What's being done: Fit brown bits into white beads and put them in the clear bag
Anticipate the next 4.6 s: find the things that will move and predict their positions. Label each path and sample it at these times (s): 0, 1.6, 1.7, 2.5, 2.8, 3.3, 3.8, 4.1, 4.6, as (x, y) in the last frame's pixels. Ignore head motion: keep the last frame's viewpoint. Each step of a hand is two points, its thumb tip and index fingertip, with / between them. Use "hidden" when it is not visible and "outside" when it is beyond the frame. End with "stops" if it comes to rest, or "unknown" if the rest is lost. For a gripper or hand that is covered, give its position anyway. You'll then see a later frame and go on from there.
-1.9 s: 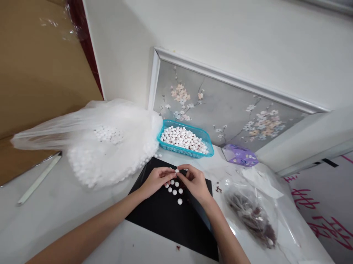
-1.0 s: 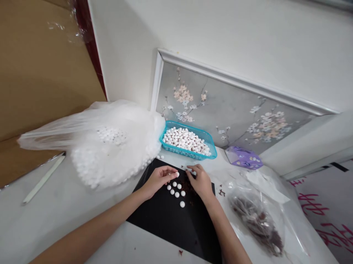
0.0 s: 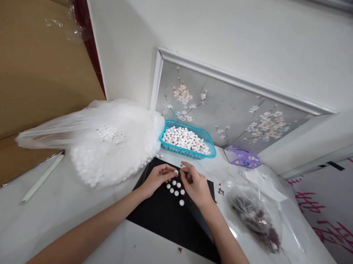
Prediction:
white bead: hidden (162, 161) (163, 162) (172, 166) stops
left hand: (177, 173)/(177, 171) (164, 161)/(163, 164) (164, 163)/(163, 164) (172, 166)/(174, 165) stops
right hand: (183, 173)/(180, 163) (171, 162)/(166, 157) (166, 157)/(164, 155) (181, 166)/(177, 162) (184, 165)/(182, 166) (180, 164)/(176, 163) (177, 167)/(173, 167) (174, 170)/(174, 166) (173, 169)/(171, 167)

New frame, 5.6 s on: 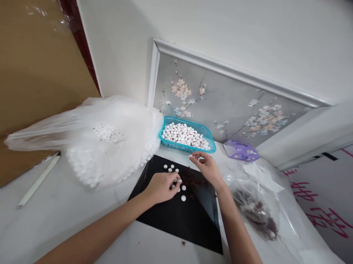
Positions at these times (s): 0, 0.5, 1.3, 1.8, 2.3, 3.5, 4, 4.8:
white bead: (191, 156) (177, 165) (174, 164) (175, 164) (174, 163) (167, 166) hidden hidden
left hand: (179, 182)/(180, 182) (177, 168)/(178, 166) (175, 165)/(174, 163) (175, 166)/(175, 165) (174, 164)/(175, 164) (170, 169)/(172, 167) (178, 170)/(181, 166) (184, 205)/(184, 186)
right hand: (190, 156)/(190, 156) (178, 168)/(175, 164) (188, 160)/(186, 161) (180, 164)/(176, 164) (176, 166)/(175, 162) (212, 193)/(208, 190) (213, 194)/(208, 192) (212, 195)/(207, 192)

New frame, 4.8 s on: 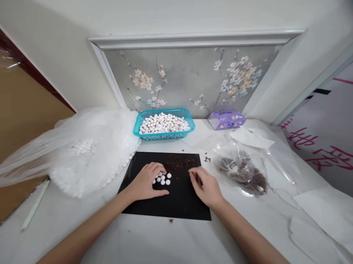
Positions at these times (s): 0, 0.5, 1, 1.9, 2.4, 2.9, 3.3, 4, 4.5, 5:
bunch of white beads: (161, 178) (162, 181) (160, 175) (155, 116) hidden hidden hidden hidden hidden hidden
left hand: (168, 192)/(166, 174) (168, 185)/(168, 180) (165, 180)/(166, 173) (161, 117)/(159, 116) (163, 123)/(163, 118) (149, 117)/(152, 116) (150, 182)/(151, 169) (150, 178)/(153, 173) (152, 178)/(151, 176) (151, 176)/(155, 167)

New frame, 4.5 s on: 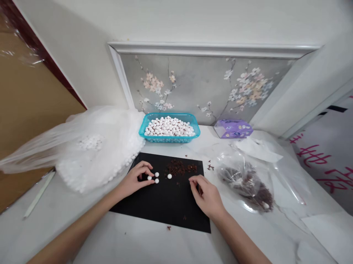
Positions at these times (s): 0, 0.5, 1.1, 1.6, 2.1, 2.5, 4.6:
three white beads: (154, 177) (155, 177) (159, 178) (160, 148) hidden hidden hidden
left hand: (154, 180)/(152, 178) (152, 177)/(157, 169) (161, 182)/(165, 174) (162, 152)/(163, 144) (161, 139)/(162, 136) (171, 180)/(171, 176) unknown

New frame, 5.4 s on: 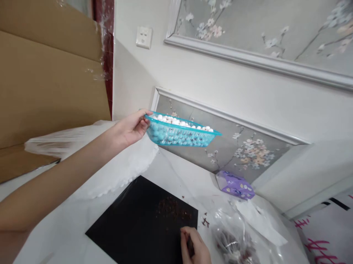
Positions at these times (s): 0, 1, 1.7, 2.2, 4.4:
teal plastic basket of white beads: (181, 132) (202, 119) (180, 167) (186, 166) (186, 166)
left hand: (151, 115)/(146, 112) (156, 107)/(153, 103) (163, 150)/(166, 149) (160, 144)/(161, 143) (112, 142)/(117, 142)

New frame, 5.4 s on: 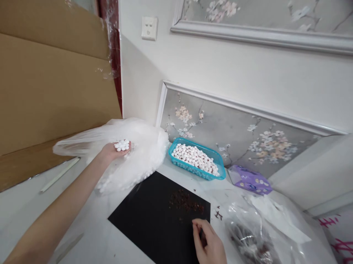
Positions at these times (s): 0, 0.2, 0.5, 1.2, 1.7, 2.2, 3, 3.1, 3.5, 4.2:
handful of white beads: (122, 145) (122, 146) (123, 143) (154, 146) (173, 169) (176, 171) (184, 177) stops
left hand: (120, 145)/(124, 137) (120, 145)/(124, 137) (121, 143)/(124, 135) (152, 142)/(157, 138) (173, 158)/(176, 161) (175, 160)/(178, 163) (178, 158)/(179, 163) (178, 160)/(178, 163) (164, 143)/(166, 142) (173, 147)/(173, 147)

